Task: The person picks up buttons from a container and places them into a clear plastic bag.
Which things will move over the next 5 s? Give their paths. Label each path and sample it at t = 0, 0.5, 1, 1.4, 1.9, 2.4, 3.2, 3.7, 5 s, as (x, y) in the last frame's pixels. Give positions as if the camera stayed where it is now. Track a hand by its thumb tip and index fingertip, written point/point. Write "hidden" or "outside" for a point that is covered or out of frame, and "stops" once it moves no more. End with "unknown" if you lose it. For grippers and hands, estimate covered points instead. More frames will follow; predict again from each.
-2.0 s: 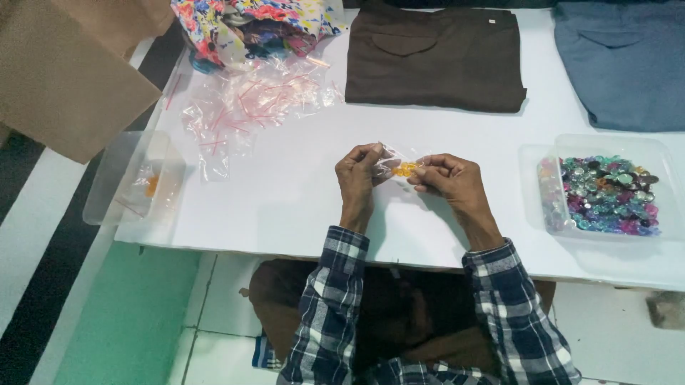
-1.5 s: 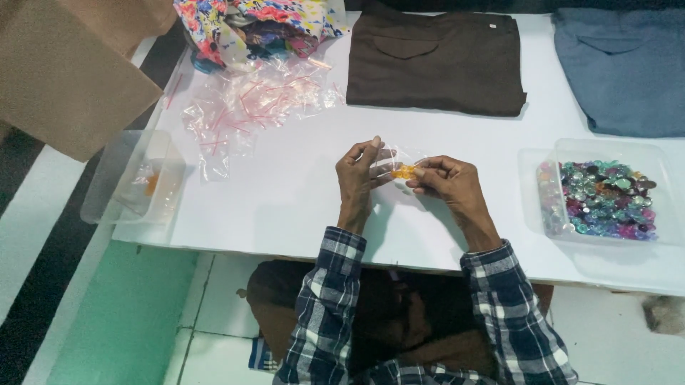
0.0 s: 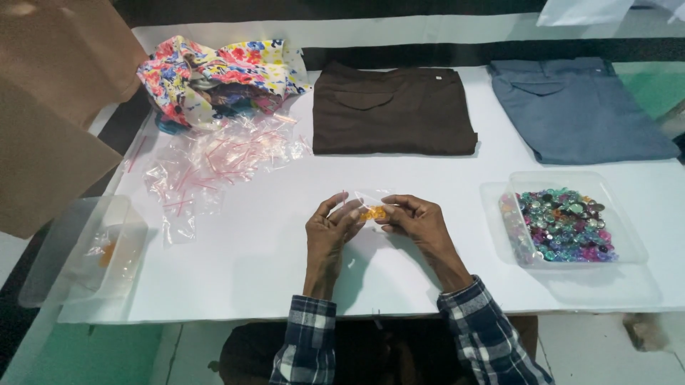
clear bag of orange buttons: (370, 211) (369, 211) (375, 210) (372, 212) (370, 211) (361, 213) (337, 213) (261, 216) (132, 248)
left hand: (360, 213)/(346, 193) (354, 209)/(348, 196) (354, 207)/(352, 197) (348, 206)/(349, 198) (348, 205)/(350, 195) (358, 217)/(343, 197) (341, 222)/(324, 204) (255, 231)/(249, 227) (187, 253)/(172, 250)
right hand: (383, 208)/(383, 199) (382, 211)/(384, 200) (386, 206)/(385, 200) (388, 206)/(385, 202) (387, 202)/(383, 200) (381, 207)/(379, 200) (351, 218)/(353, 200) (277, 209)/(281, 197) (209, 208)/(211, 185)

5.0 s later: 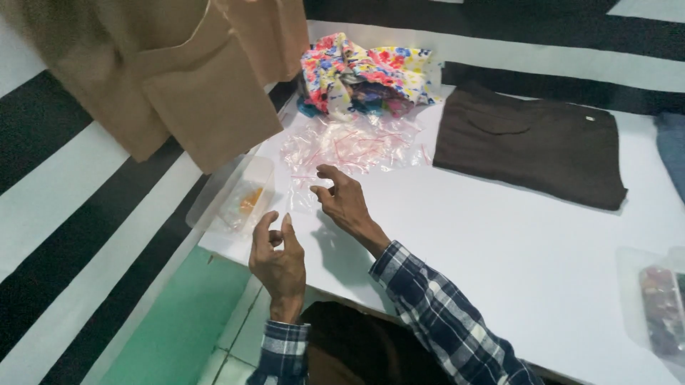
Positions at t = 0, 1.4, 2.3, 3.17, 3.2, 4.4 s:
left hand: (286, 220)/(275, 213) (672, 287)/outside (671, 297)/(681, 291) (650, 297)/(662, 298) (651, 297)/(663, 298) (650, 297)/(667, 291)
right hand: (310, 186)/(317, 166) outside outside outside outside outside

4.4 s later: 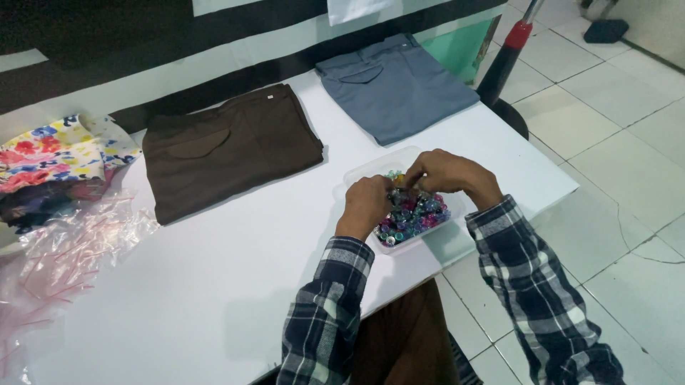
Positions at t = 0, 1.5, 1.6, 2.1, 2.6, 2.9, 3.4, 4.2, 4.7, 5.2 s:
orange button: hidden hidden hidden (375, 179) (267, 225) (271, 228) (268, 229) (262, 227) stops
orange button: hidden hidden hidden (386, 180) (297, 214) (277, 226) (274, 224) stops
left hand: (383, 202)/(389, 190) (374, 186)/(380, 180) (374, 186)/(379, 181) (379, 186)/(375, 173) (267, 231)/(264, 221) (267, 232)/(266, 225) (269, 234)/(265, 224) (361, 183)/(365, 173) (366, 194)/(374, 174) (366, 188)/(376, 164)
right hand: (419, 185)/(402, 189) (386, 184)/(379, 185) (386, 186)/(376, 185) (385, 188)/(379, 175) (297, 221)/(284, 205) (279, 230)/(272, 218) (275, 229)/(270, 213) (391, 155)/(384, 155) (389, 164)/(388, 169) (387, 162)/(379, 173)

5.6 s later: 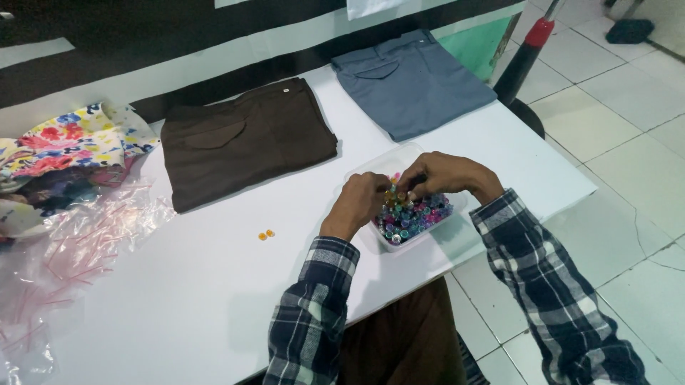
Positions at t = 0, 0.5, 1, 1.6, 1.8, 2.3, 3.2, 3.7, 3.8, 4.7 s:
orange button: hidden hidden hidden hidden hidden (340, 183) (262, 249) (257, 253) stops
orange button: hidden hidden hidden hidden hidden (364, 169) (274, 243) (268, 252) stops
left hand: (381, 196)/(390, 189) (390, 207)/(396, 202) (385, 202)/(390, 197) (374, 181)/(382, 170) (374, 184)/(381, 173) (348, 187)/(344, 174) (269, 252)/(261, 242) (318, 223)/(311, 212) (352, 212)/(350, 202) (376, 200)/(378, 195)
right hand: (411, 197)/(396, 198) (405, 198)/(393, 199) (398, 205)/(389, 200) (407, 180)/(395, 178) (400, 186)/(388, 183) (367, 172)/(361, 160) (278, 247)/(275, 231) (338, 217)/(335, 208) (376, 187)/(371, 182) (397, 184)/(389, 185)

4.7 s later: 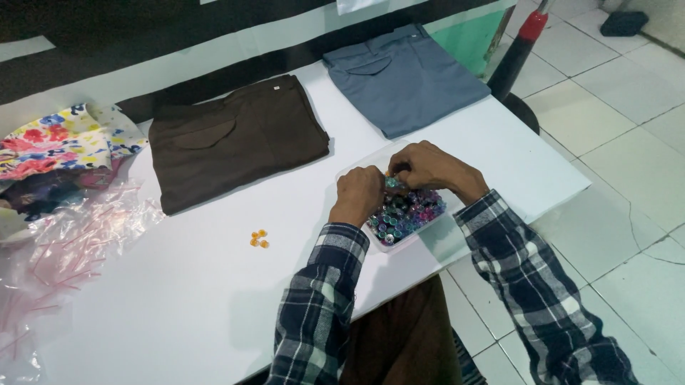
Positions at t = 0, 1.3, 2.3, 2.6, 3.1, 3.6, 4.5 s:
orange button: hidden (333, 184) (256, 248) (257, 255) stops
orange button: hidden (358, 177) (271, 242) (272, 249) stops
left hand: (374, 190)/(376, 186) (344, 189)/(335, 178) (268, 249)/(257, 239) (263, 251)/(249, 241) (367, 208)/(371, 201) (383, 200)/(386, 197) (390, 189)/(395, 180)
right hand: (394, 173)/(387, 174) (359, 185)/(353, 164) (278, 246)/(276, 231) (281, 248)/(278, 231) (396, 195)/(390, 190) (416, 202)/(404, 196) (402, 190)/(395, 178)

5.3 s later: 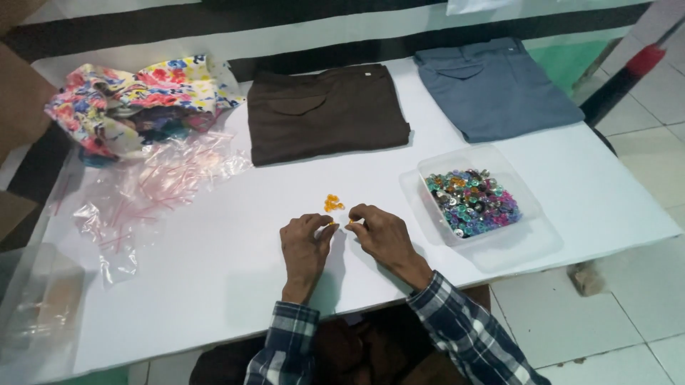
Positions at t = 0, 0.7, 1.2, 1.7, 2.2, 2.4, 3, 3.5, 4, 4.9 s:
empty clear zip bag: (118, 260) (118, 260) (118, 260) (118, 260) (118, 260) (118, 260) (118, 260) (135, 269) (122, 265) (229, 226)
left hand: (334, 225)/(331, 222) (326, 228)/(323, 218) (329, 224)/(328, 219) (330, 223)/(326, 219) (330, 229)/(324, 222) (322, 228)/(316, 223) (155, 265)/(124, 257) (138, 273)/(137, 268) (118, 263)/(110, 262) (215, 217)/(213, 214)
right hand: (348, 223)/(350, 216) (345, 225)/(348, 214) (343, 222)/(344, 214) (340, 220)/(342, 214) (337, 222)/(342, 213) (328, 219)/(334, 215) (189, 260)/(179, 250) (148, 259)/(131, 260) (139, 245)/(135, 244) (255, 215)/(256, 211)

